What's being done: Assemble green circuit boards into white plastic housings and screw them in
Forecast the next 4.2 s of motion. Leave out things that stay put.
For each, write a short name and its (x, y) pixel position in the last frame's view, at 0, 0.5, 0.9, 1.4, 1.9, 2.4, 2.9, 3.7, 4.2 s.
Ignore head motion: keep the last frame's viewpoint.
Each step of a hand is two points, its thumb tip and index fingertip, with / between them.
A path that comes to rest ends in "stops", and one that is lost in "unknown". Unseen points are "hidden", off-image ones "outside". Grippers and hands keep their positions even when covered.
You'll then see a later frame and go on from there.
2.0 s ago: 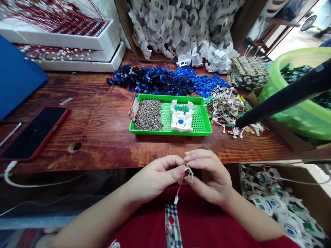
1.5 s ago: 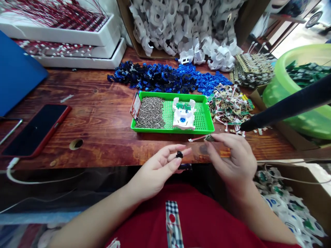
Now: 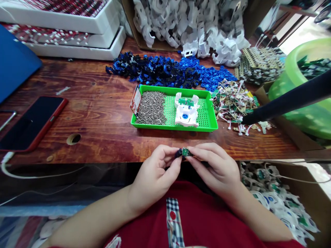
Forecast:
small green circuit board with wire: (186, 152) (183, 149) (181, 149) (182, 149) (200, 137) (189, 97) (187, 111) (174, 148) (177, 143)
small black plastic piece: (179, 153) (177, 149) (176, 149) (181, 155) (202, 144) (192, 100) (189, 115) (177, 155) (178, 153)
white plastic housing with green board: (187, 111) (187, 111) (187, 111) (187, 111) (187, 111) (187, 111) (187, 111) (175, 136) (168, 147)
left hand: (181, 161)/(181, 155) (182, 156)/(177, 153) (181, 154)/(174, 153) (182, 151)/(175, 151) (181, 159)/(180, 153) (178, 148)/(175, 135) (184, 120)/(190, 122) (176, 159)/(175, 140) (169, 175)/(173, 152)
right hand: (193, 162)/(188, 152) (189, 158)/(185, 150) (187, 159)/(184, 149) (182, 163)/(185, 147) (200, 150)/(205, 133) (191, 103)/(193, 92) (189, 120)/(188, 111) (187, 162)/(177, 144) (185, 162)/(180, 142)

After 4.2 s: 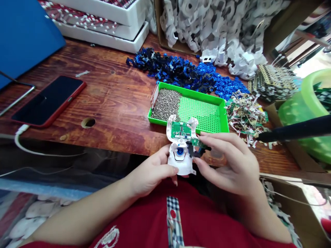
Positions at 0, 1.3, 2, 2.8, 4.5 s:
small green circuit board with wire: (195, 142) (183, 152) (184, 155) (185, 159) (183, 159)
small black plastic piece: (195, 151) (184, 157) (183, 158) (186, 161) (184, 163)
white plastic housing with green board: (182, 145) (182, 142) (186, 143) (187, 147) (183, 155)
black electric screwdriver: (298, 130) (298, 130) (298, 130) (298, 130) (290, 107)
left hand: (183, 171)/(186, 151) (183, 156)/(186, 140) (186, 161)/(189, 146) (185, 163)/(190, 150) (195, 169)/(195, 157)
right hand: (200, 161)/(201, 141) (201, 160)/(205, 143) (194, 156)/(195, 154) (194, 161)/(194, 155) (317, 80)/(289, 79)

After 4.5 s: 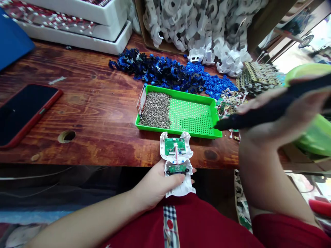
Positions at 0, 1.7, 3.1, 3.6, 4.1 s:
small green circuit board with wire: (177, 168) (179, 172) (180, 175) (176, 174) (176, 172)
small black plastic piece: (178, 172) (181, 176) (181, 178) (178, 178) (177, 177)
black electric screwdriver: (279, 107) (258, 128) (256, 133) (258, 113) (242, 67)
left hand: (191, 178)/(189, 164) (193, 179)/(190, 166) (192, 180)/(190, 169) (190, 184)/(190, 173) (189, 183)/(188, 166)

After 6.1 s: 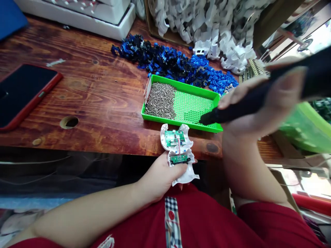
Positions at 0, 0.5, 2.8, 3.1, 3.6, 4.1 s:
small green circuit board with wire: (179, 158) (179, 159) (179, 165) (178, 167) (179, 166) (180, 163)
small black plastic piece: (180, 163) (180, 162) (180, 170) (179, 170) (180, 170) (182, 166)
white plastic housing with green board: (178, 154) (179, 154) (180, 160) (179, 162) (180, 161) (182, 159)
black electric screwdriver: (269, 93) (256, 50) hidden (270, 53) (269, 50) (252, 102)
left hand: (191, 166)/(192, 160) (192, 164)/(193, 153) (190, 174)/(187, 154) (189, 173)/(186, 155) (188, 173)/(185, 152) (191, 167)/(186, 150)
right hand: (292, 67)/(276, 70) (219, 63)/(215, 67) unknown

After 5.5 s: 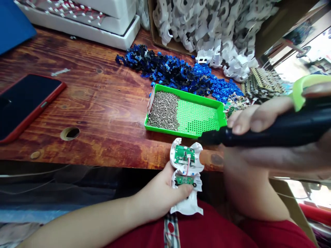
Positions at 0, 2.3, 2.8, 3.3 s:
small green circuit board with wire: (185, 180) (178, 177) stops
small black plastic piece: (186, 184) hidden hidden (180, 180)
white plastic housing with green board: (186, 175) (179, 168) stops
black electric screwdriver: (272, 128) hidden hidden (266, 124)
left hand: (197, 187)/(190, 163) (188, 187)/(183, 155) (188, 186)/(182, 154) (188, 189)/(184, 160)

